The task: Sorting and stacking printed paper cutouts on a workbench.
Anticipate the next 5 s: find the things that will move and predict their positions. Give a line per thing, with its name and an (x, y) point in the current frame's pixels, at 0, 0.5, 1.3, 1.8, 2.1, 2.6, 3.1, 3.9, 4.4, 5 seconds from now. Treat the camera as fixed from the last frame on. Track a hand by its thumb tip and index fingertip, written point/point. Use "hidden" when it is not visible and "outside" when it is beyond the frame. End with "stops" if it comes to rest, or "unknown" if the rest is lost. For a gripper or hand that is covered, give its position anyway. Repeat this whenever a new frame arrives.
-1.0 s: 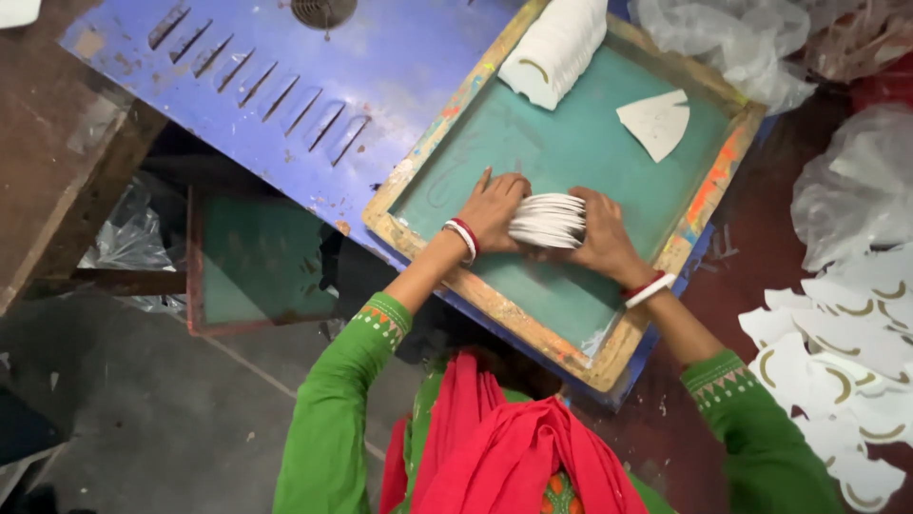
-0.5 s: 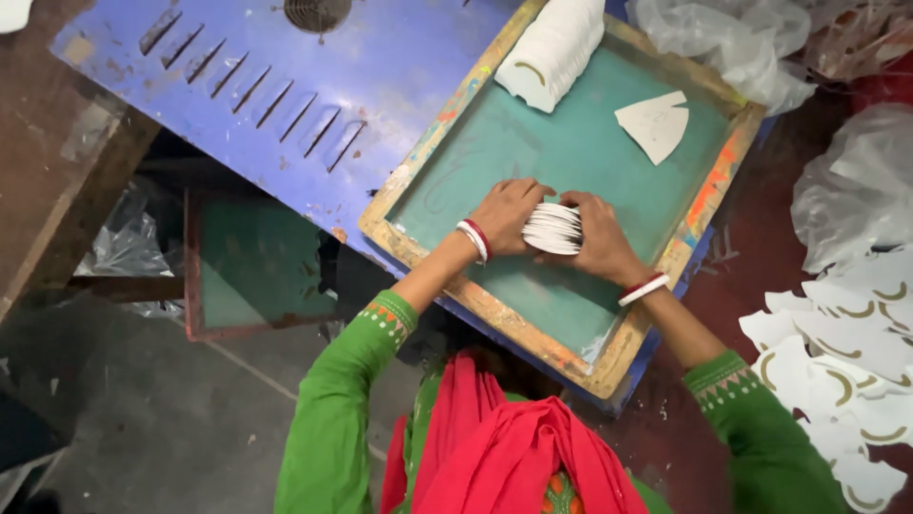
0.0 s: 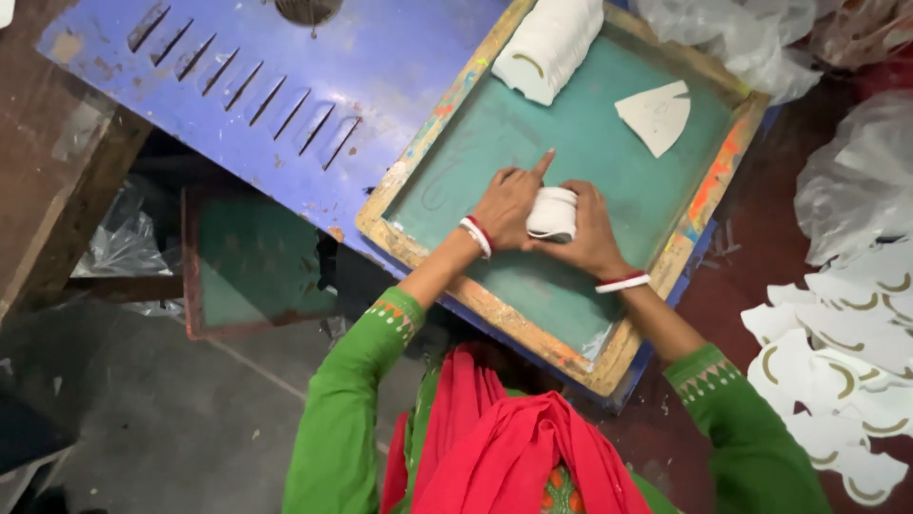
small stack of white paper cutouts: (552, 213) (552, 211) (553, 188) (553, 191) (560, 189) (559, 189) (547, 177) (539, 181) (548, 198) (509, 96)
left hand: (544, 237)/(555, 149) (550, 232)/(555, 166) (543, 222)/(531, 145) (543, 227)/(536, 161) (555, 231)/(536, 172) (565, 227)/(553, 185) (537, 221)/(483, 154) (536, 220)/(527, 146) (544, 224)/(535, 168) (474, 218)/(437, 159)
right hand: (528, 245)/(563, 186) (527, 237)/(566, 183) (540, 219)/(577, 164) (524, 226)/(574, 155) (537, 204)/(584, 163) (568, 226)/(580, 168) (560, 213)/(584, 163) (513, 220)/(554, 149) (549, 228)/(568, 165) (506, 126)/(544, 86)

